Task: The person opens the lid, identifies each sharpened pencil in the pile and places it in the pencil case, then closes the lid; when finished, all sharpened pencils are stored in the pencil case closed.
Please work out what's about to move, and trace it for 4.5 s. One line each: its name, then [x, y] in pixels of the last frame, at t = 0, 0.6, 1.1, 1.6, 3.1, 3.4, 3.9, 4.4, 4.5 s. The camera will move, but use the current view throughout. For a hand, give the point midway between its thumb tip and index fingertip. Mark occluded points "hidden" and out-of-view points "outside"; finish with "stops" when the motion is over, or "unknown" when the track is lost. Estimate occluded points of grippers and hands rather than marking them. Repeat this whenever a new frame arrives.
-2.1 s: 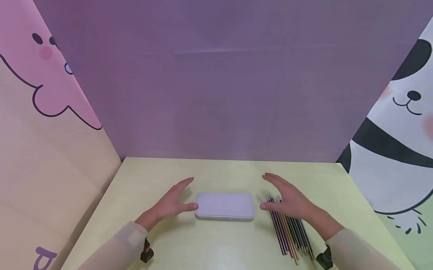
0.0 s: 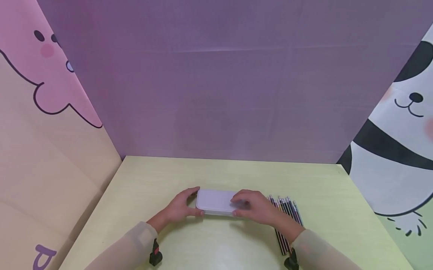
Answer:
right hand: [239, 205] [235, 204] [236, 201] [236, 200] [260, 193] [260, 189] [260, 179] [259, 173] [259, 173]

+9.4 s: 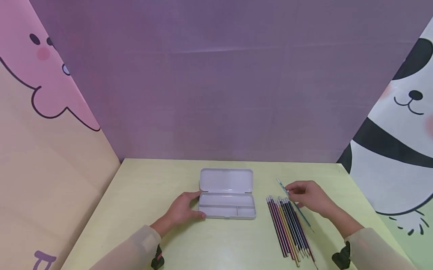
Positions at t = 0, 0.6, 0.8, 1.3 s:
teal pencil: [295, 204] [246, 188] [237, 189] [227, 198]
right hand: [291, 190] [247, 181] [238, 182] [227, 194]

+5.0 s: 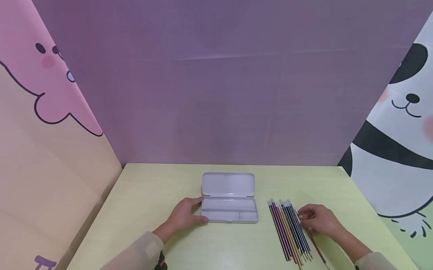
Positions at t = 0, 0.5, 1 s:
red striped pencil: [312, 238] [311, 237] [311, 229]
right hand: [304, 215] [305, 216] [303, 206]

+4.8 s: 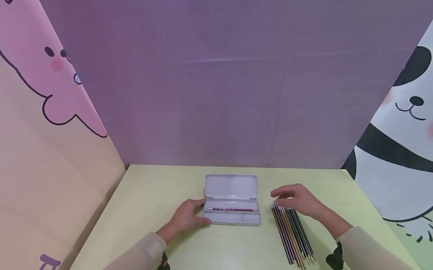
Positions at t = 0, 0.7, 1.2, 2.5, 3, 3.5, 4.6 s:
dark blue pencil: [303, 233] [303, 233] [303, 233] [304, 229] [305, 227] [299, 213] [241, 192]
right hand: [279, 196] [305, 215] [304, 219] [304, 217] [305, 215] [300, 204] [245, 188]

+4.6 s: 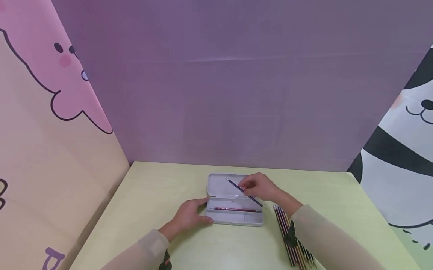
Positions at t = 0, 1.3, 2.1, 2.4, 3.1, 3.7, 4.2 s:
dark blue pencil: [244, 192] [235, 207] stops
right hand: [249, 188] [240, 204] [248, 193] [268, 190] [305, 214] [305, 219] [305, 218]

